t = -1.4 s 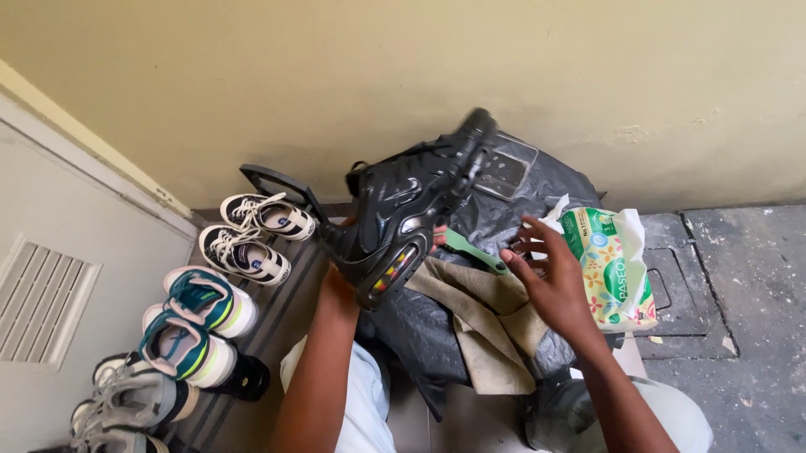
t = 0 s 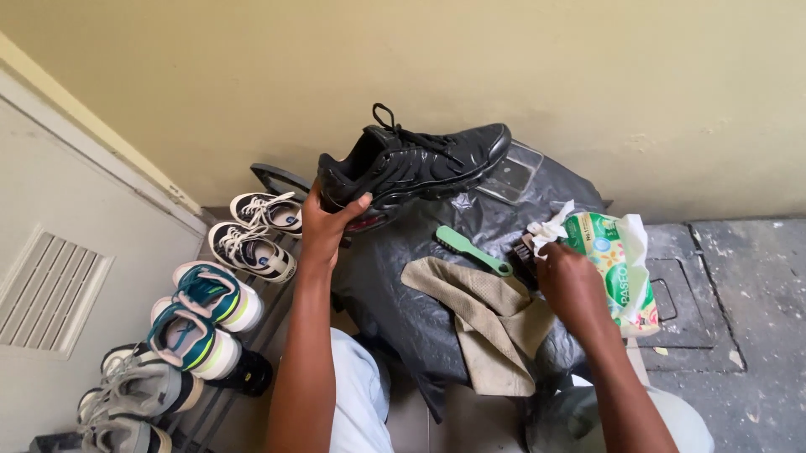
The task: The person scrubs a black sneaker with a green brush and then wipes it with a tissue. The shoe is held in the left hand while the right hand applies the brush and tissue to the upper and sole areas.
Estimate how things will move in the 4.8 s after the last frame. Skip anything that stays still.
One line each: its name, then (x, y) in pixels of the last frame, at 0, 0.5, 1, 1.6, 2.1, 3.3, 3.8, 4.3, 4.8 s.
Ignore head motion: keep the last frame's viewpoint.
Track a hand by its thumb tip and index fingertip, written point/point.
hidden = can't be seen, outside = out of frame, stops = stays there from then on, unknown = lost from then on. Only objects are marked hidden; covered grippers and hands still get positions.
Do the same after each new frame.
black sneaker: (413, 169) (395, 182) (382, 183) (385, 166) (363, 148) (374, 156) (381, 162) (409, 196) (419, 219)
green brush: (471, 249) (471, 249) (471, 249) (471, 249) (471, 249) (509, 153) (518, 155) (521, 195) (460, 232)
wooden brush with dark bristles: (526, 255) (520, 256) (526, 251) (553, 212) (513, 234) (509, 246) stops
left hand: (377, 198)/(344, 165) (360, 212)/(328, 169) (350, 215)/(318, 175) (330, 198)/(317, 170) (316, 178)/(302, 164) (332, 184)/(313, 165) (334, 187)/(328, 171) (378, 205)/(371, 189) (404, 224)/(374, 208)
right hand: (539, 265)/(540, 260) (526, 276)/(537, 251) (525, 269)/(545, 225) (560, 216)/(566, 201) (525, 253)/(523, 226) (522, 170)/(521, 158) (531, 168)/(523, 158) (527, 227)/(521, 203) (473, 261)/(461, 233)

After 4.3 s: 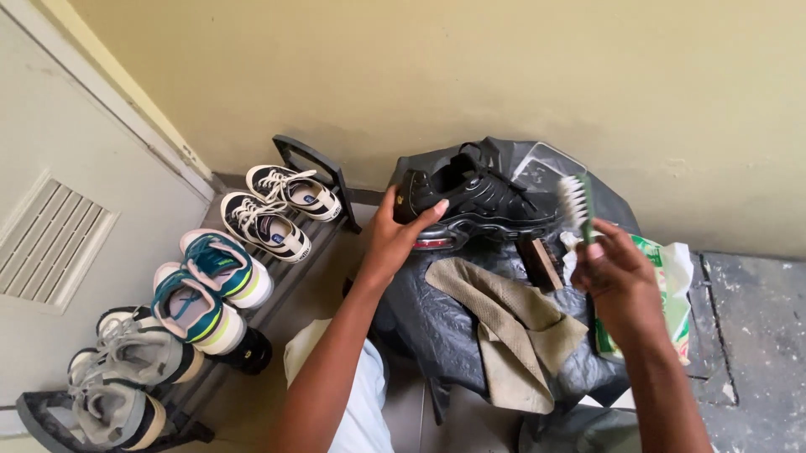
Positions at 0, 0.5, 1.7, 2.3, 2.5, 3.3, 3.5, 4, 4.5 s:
black sneaker: (471, 201) (478, 228) (487, 229) (483, 230) (487, 228) (486, 230) (482, 233) (480, 228) (482, 227)
green brush: (583, 216) (514, 246) (545, 223) (535, 225) (494, 242) (516, 232) (528, 227) (504, 246) (589, 197)
left hand: (441, 207)/(426, 187) (467, 232)/(426, 207) (472, 237)/(439, 209) (470, 236)/(437, 210) (471, 236)/(440, 215) (463, 244)/(437, 226) (457, 250)/(432, 231) (454, 243)/(429, 230) (454, 240)/(429, 230)
right hand: (588, 252)/(583, 225) (525, 279)/(520, 249) (544, 270)/(551, 226) (531, 271)/(541, 229) (495, 289)/(498, 243) (516, 277)/(519, 232) (527, 272)/(534, 233) (517, 298)/(507, 256) (593, 231)/(593, 200)

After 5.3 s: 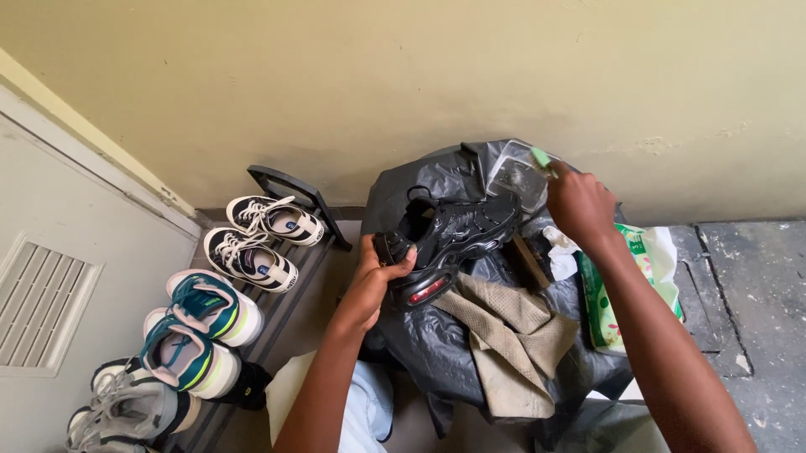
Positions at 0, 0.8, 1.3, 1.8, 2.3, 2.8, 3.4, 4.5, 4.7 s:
green brush: (545, 164) (547, 180) (484, 229) (482, 233) (507, 217) (471, 239) (466, 246) (438, 264) (450, 245)
left hand: (418, 250)/(395, 240) (415, 249)/(388, 237) (409, 241)/(385, 235) (405, 243)/(383, 225) (417, 251)/(394, 242) (418, 252)/(396, 246) (414, 246)/(394, 241) (405, 245)/(400, 243) (406, 247)/(399, 246)
right hand: (552, 183)/(551, 169) (548, 200)/(561, 157) (505, 264)/(494, 239) (504, 267)/(492, 248) (516, 250)/(512, 225) (483, 279)/(474, 250) (481, 288)/(472, 282) (462, 300)/(447, 273) (466, 287)/(461, 262)

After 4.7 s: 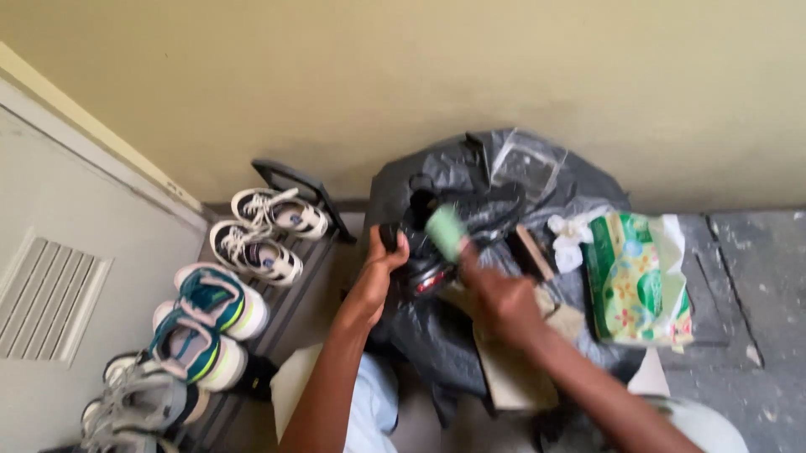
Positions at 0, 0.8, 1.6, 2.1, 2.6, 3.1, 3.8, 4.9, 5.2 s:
green brush: (451, 238) (524, 205) (487, 225) (450, 255) (477, 233) (461, 245) (480, 228) (532, 157) (521, 159)
left hand: (407, 240)/(400, 240) (412, 241)/(405, 235) (403, 237)/(395, 229) (403, 239)/(396, 237) (402, 241)/(393, 238) (383, 230)/(382, 233) (382, 225)/(380, 224) (388, 225)/(384, 231) (382, 219)/(384, 227)
right hand: (468, 280)/(461, 255) (529, 235)/(526, 208) (502, 264)/(489, 234) (473, 294)/(461, 271) (491, 273)/(483, 244) (480, 281)/(466, 257) (501, 266)/(484, 241) (536, 173)/(539, 165) (533, 175)/(539, 174)

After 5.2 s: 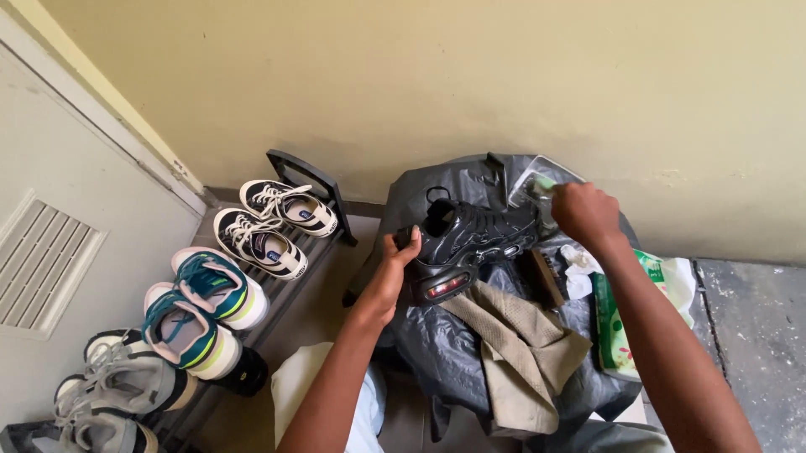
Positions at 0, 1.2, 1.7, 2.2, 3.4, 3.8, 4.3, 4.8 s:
green brush: (545, 185) (466, 287) (493, 252) (499, 246) (516, 259) (525, 256) (494, 281) (477, 288)
right hand: (557, 202)/(561, 201) (485, 323)/(477, 299) (503, 292)/(496, 264) (506, 284)/(498, 256) (535, 307)/(534, 291) (536, 298)/(529, 268) (512, 319)/(503, 290) (497, 323)/(488, 298)

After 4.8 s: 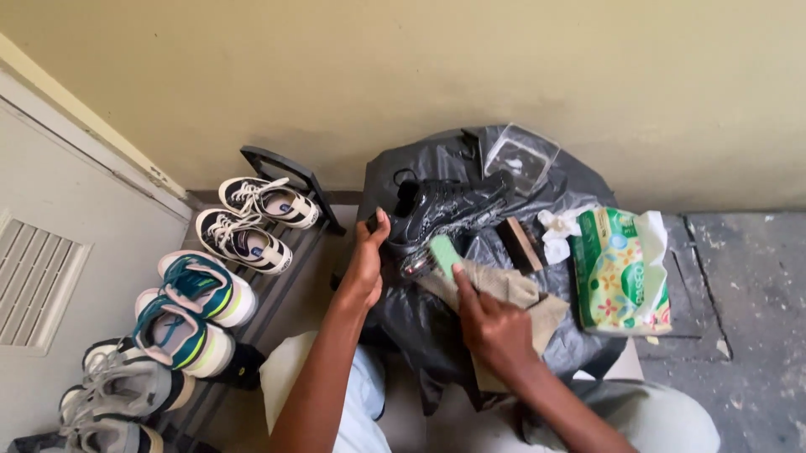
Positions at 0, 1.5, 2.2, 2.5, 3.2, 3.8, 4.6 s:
black sneaker: (438, 216) (441, 225) (448, 226) (456, 233) (467, 218) (450, 228) (440, 228)
green brush: (448, 262) (490, 204) (540, 169) (529, 152) (550, 141) (509, 216) (553, 198)
left hand: (383, 213)/(378, 212) (397, 213)/(394, 213) (404, 219)/(399, 221) (422, 252)/(413, 243) (466, 231)/(437, 198) (412, 214)/(405, 205) (384, 214)/(369, 210)
right hand: (472, 295)/(458, 270) (497, 241)/(495, 210) (545, 202)/(544, 173) (532, 165)/(537, 165) (553, 158)/(553, 147) (538, 255)/(525, 231) (568, 236)/(557, 210)

